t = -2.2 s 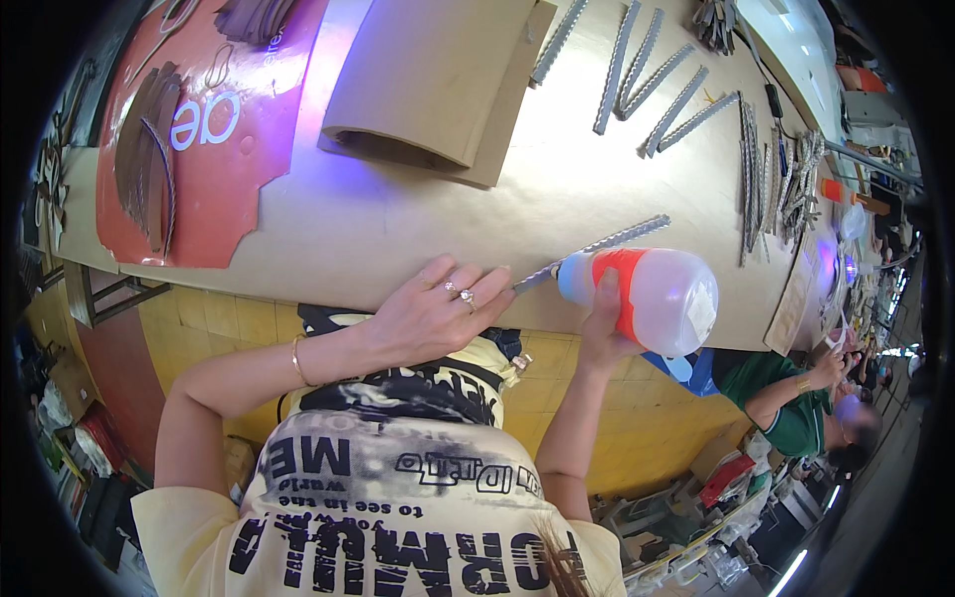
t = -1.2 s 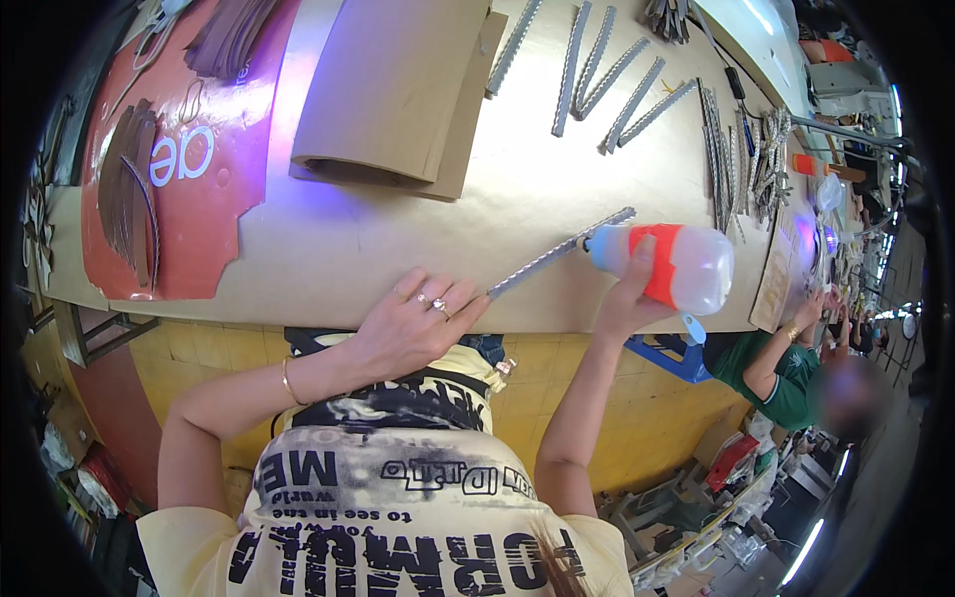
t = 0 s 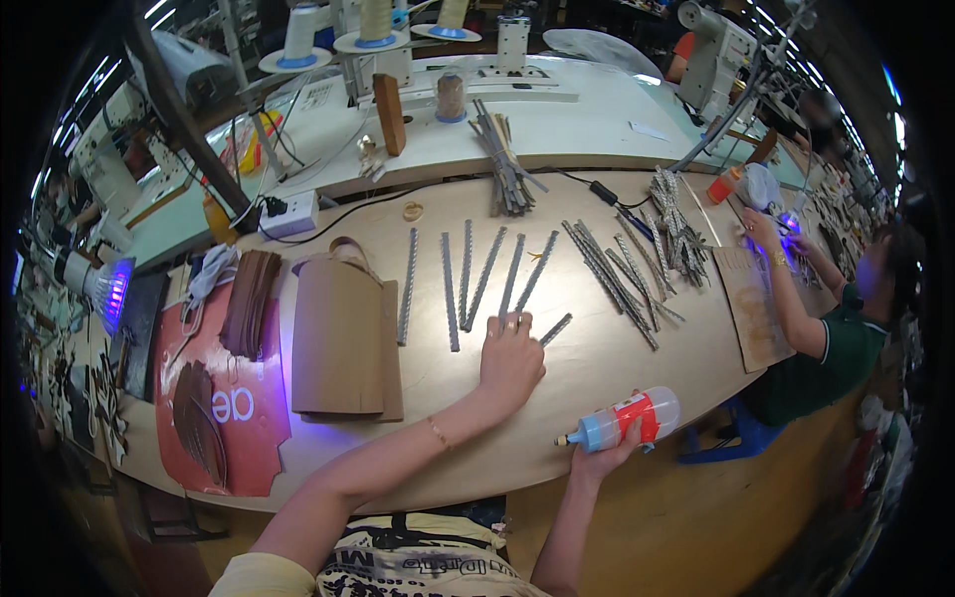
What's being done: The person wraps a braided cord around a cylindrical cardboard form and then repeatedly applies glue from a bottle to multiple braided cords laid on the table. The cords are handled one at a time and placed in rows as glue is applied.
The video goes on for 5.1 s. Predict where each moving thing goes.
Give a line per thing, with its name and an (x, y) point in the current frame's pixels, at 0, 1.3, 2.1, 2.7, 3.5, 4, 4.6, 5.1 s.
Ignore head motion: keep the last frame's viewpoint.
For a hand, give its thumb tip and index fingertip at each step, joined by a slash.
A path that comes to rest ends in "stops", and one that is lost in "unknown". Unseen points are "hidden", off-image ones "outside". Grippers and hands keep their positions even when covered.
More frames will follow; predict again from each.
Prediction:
glue bottle with red label: (627, 421) (616, 426) (647, 416) (653, 416) (612, 371) (589, 360) (576, 373) (555, 393)
gray braided cord: (543, 342) (557, 299) stops
gray braided cord: hidden (671, 278) (475, 427) (475, 427) (525, 390) (527, 389) (492, 414) (485, 417)
left hand: (530, 355)/(521, 352) (675, 276)/(674, 272) (564, 520)/(566, 498) outside (503, 413)/(523, 385) (504, 414)/(520, 387) (463, 449)/(481, 423) (467, 446)/(483, 419)
right hand: (641, 420)/(635, 394) (634, 424)/(624, 397) (668, 416)/(648, 386) (674, 419)/(649, 385) (593, 356)/(619, 347) (564, 352)/(591, 338) (545, 367)/(580, 347) (519, 386)/(555, 364)

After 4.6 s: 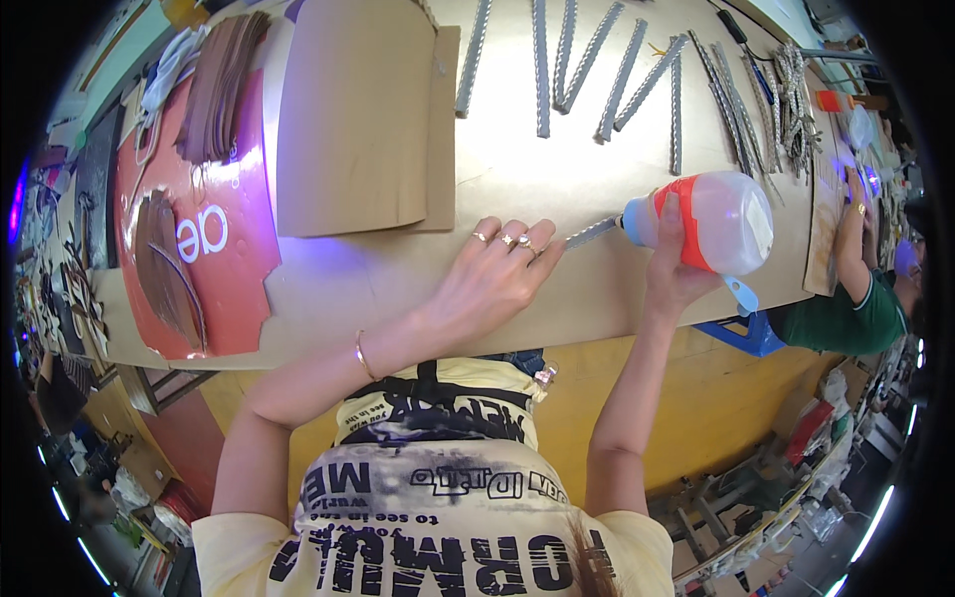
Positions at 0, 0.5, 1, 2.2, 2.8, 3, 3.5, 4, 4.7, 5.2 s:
glue bottle with red label: (698, 221) (673, 238) (647, 251) (572, 296) (619, 275) (595, 289) (694, 249) (738, 244) (738, 264) (737, 261)
gray braided cord: (575, 239) (566, 242) (503, 271) (511, 260) (496, 271) (522, 258) (527, 261) (564, 254) (593, 237) (502, 54)
left hand: (522, 277)/(553, 245) (527, 272)/(556, 240) (461, 309)/(467, 285) (461, 311)/(455, 289) (474, 297)/(471, 273) (475, 297)/(473, 278) (469, 294)/(469, 280) (489, 306)/(494, 257) (541, 244)/(558, 173) (505, 29)/outside
right hand: (665, 198)/(707, 189) (629, 212)/(677, 198) (598, 228)/(650, 211) (511, 284)/(544, 250) (578, 255)/(641, 235) (538, 269)/(596, 245) (665, 217)/(703, 218) (745, 225)/(746, 232) (760, 271)/(744, 247) (761, 267)/(742, 245)

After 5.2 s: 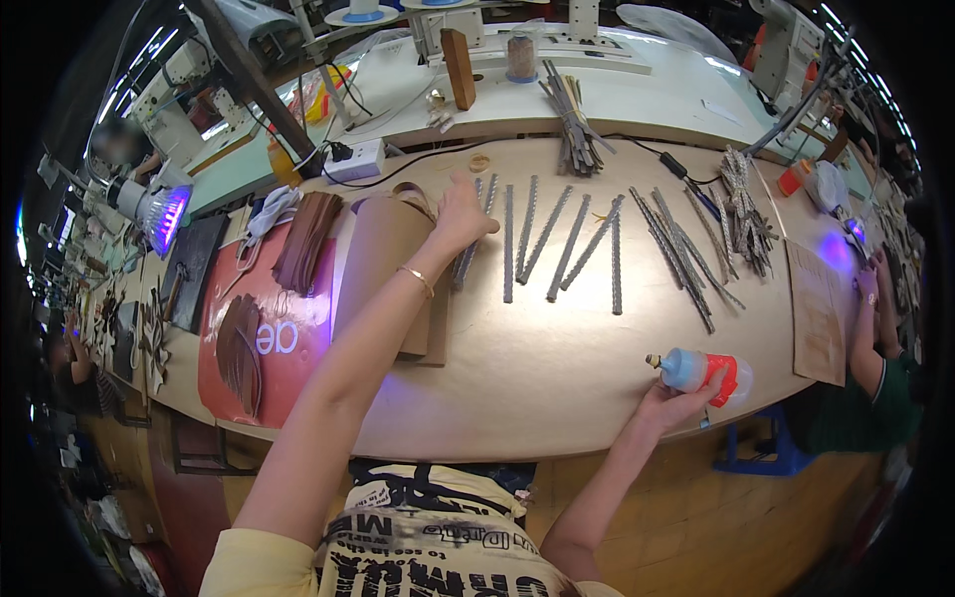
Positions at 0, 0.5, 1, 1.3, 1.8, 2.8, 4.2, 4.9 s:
glue bottle with red label: (706, 375) (701, 380) (700, 382) (697, 381) (696, 382) (705, 380) (697, 362) (616, 307)
gray braided cord: (694, 252) (694, 252) (698, 260) (697, 264) (701, 272) (554, 351) (532, 361) (538, 358)
left hand: (492, 224)/(462, 181) (512, 204)/(497, 180) (661, 262)/(672, 259) (672, 248)/(682, 247) (685, 251)/(683, 252) (534, 362)/(540, 351) (556, 396)/(560, 336) (562, 392)/(562, 335)
right hand: (725, 370)/(712, 359) (723, 377)/(711, 367) (722, 381)/(709, 367) (719, 379)/(704, 366) (718, 379)/(704, 366) (727, 377)/(714, 365) (698, 341)/(706, 339) (586, 292)/(627, 286)

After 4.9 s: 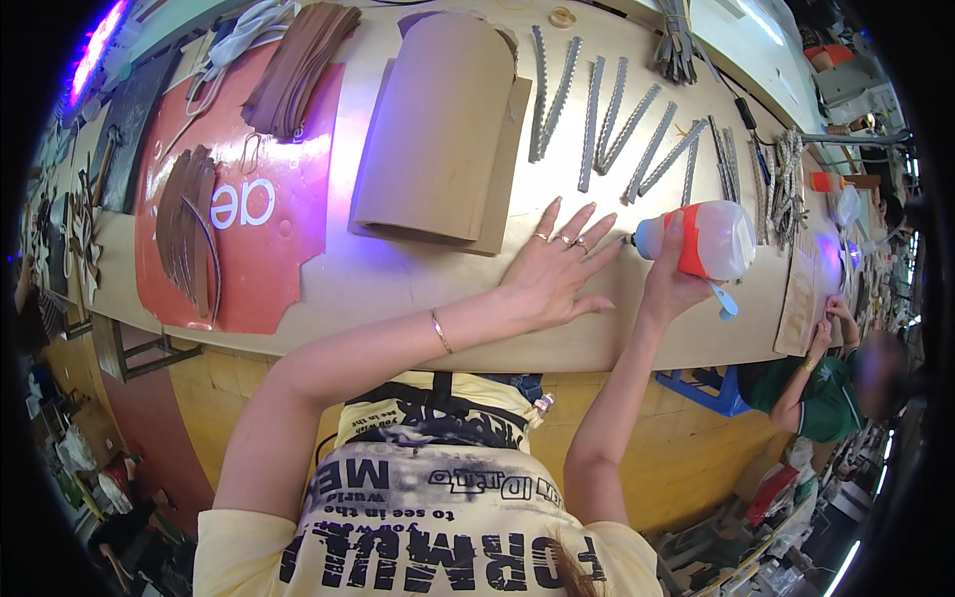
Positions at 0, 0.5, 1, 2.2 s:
glue bottle with red label: (695, 240) (703, 245) (705, 244) (680, 259)
gray braided cord: (586, 258) (578, 269) hidden (563, 279)
left hand: (610, 304)/(618, 240) (583, 324)/(597, 258) unknown
right hand: (675, 214)/(706, 221) (695, 219)/(714, 229) (690, 219)/(716, 224) (653, 238)/(686, 235)

